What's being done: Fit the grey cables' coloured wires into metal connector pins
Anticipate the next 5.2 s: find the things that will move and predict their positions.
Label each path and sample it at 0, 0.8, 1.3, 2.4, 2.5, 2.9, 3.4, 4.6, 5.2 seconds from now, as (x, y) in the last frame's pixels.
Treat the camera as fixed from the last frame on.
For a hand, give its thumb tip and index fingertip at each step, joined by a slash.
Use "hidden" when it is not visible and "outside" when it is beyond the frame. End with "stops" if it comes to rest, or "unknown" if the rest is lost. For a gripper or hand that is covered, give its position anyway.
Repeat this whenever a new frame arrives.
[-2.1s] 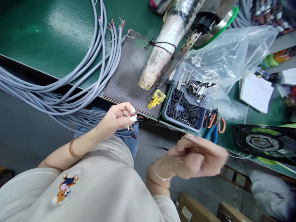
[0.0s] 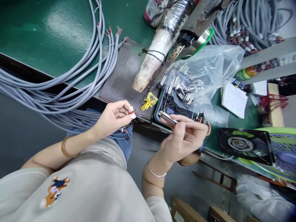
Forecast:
grey cable with coloured wire ends: (131, 113) (133, 106) (134, 112) (133, 108) (133, 107) (133, 103) (135, 100) stops
metal multi-pin connector: (168, 118) (144, 107) (143, 110) (144, 108) (144, 108) (144, 105) (146, 103) (145, 102) (143, 102)
left hand: (139, 120)/(131, 115) (140, 110)/(132, 109) (143, 115)/(136, 115) (140, 115)/(131, 112) (140, 113)/(131, 110) (141, 106)/(133, 105) (143, 102)/(134, 103) (141, 104)/(133, 104) (140, 104)/(133, 103)
right hand: (179, 120)/(181, 126) (145, 117)/(146, 119) (147, 117)/(149, 118) (148, 117)/(148, 118) (146, 117)/(146, 118) (145, 114)/(146, 115) (145, 110)/(146, 111) stops

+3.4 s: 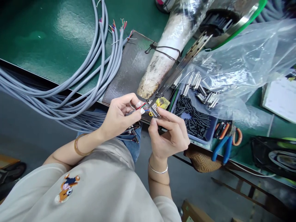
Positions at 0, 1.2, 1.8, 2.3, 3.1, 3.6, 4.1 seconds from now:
left hand: (149, 111)/(138, 112) (147, 112)/(137, 112) (145, 112)/(138, 112) (144, 111)/(137, 111) (143, 112)/(137, 113) (144, 110)/(138, 113) (143, 115)/(137, 115)
right hand: (151, 119)/(153, 121) (150, 117)/(153, 120) (150, 117)/(152, 121) (150, 117)/(152, 121) (150, 116)/(153, 120) (148, 117)/(151, 120) (172, 132)/(191, 131)

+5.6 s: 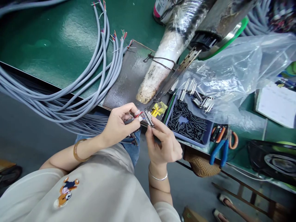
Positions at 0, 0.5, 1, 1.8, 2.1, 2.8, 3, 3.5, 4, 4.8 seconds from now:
grey cable with coloured wire ends: (138, 115) (137, 127) (138, 131) (138, 132) (138, 131) (136, 128) (136, 126) (135, 120) (137, 113) (138, 110)
metal multi-pin connector: (149, 118) (146, 132) hidden hidden hidden (151, 133) (148, 128) (145, 120) (147, 112) (148, 110)
left hand: (143, 121)/(138, 119) (138, 133)/(138, 127) (137, 138)/(138, 132) (139, 140)/(137, 134) (145, 142)/(138, 129) (145, 134)/(133, 126) (145, 133)/(134, 125) (143, 128)/(133, 123) (143, 118)/(134, 116) (142, 113)/(136, 112)
right hand: (146, 127)/(148, 130) (168, 134)/(162, 131) (146, 130)/(140, 130) (145, 132)/(141, 132) (146, 131)/(144, 135) (162, 143)/(166, 144) (152, 137)/(153, 138) (148, 129)/(148, 132) (150, 124)/(151, 128) (151, 119)/(152, 124)

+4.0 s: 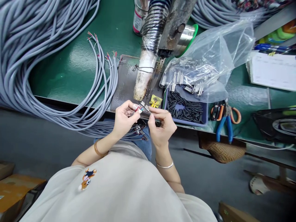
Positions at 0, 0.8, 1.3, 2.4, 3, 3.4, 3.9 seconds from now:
right hand: (150, 115)/(151, 119) (150, 112)/(151, 115) (148, 113)/(149, 116) (148, 112)/(148, 115) stops

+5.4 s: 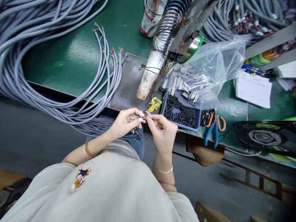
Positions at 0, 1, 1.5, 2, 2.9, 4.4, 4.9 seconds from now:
grey cable with coloured wire ends: (142, 117) (141, 108) (141, 106) (140, 107) (139, 109) (145, 120) (139, 117)
metal multi-pin connector: (147, 113) (146, 107) (147, 104) (146, 106) (145, 106) (153, 121) (145, 116)
left hand: (145, 122)/(143, 118) (144, 111)/(142, 111) (143, 108)/(142, 109) (144, 110)/(141, 110) (142, 111)/(141, 112) (147, 122)/(144, 121) (144, 121)/(138, 118)
right hand: (147, 117)/(145, 119) (149, 115)/(149, 118) (149, 111)/(149, 114) (148, 113)/(148, 116) (148, 114)/(148, 116) (155, 116)/(156, 120) (174, 120)/(181, 114)

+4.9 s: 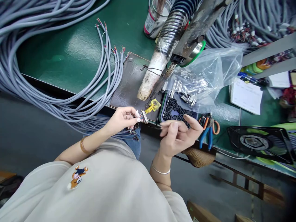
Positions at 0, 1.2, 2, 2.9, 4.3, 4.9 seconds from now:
grey cable with coloured wire ends: (138, 118) (137, 118) (142, 119) (141, 114) (141, 106) (142, 113)
metal multi-pin connector: (144, 117) (146, 114) (149, 115) (148, 114) (148, 107) (150, 113)
left hand: (143, 122)/(138, 119) (135, 120)/(136, 119) (149, 124)/(141, 120) (146, 116)/(140, 115) (144, 108)/(140, 108) (148, 115)/(141, 114)
right hand: (173, 123)/(181, 117) (147, 122)/(148, 123) (145, 124)/(145, 127) (151, 123)/(152, 124) (148, 116)/(149, 118) (152, 119)/(152, 121)

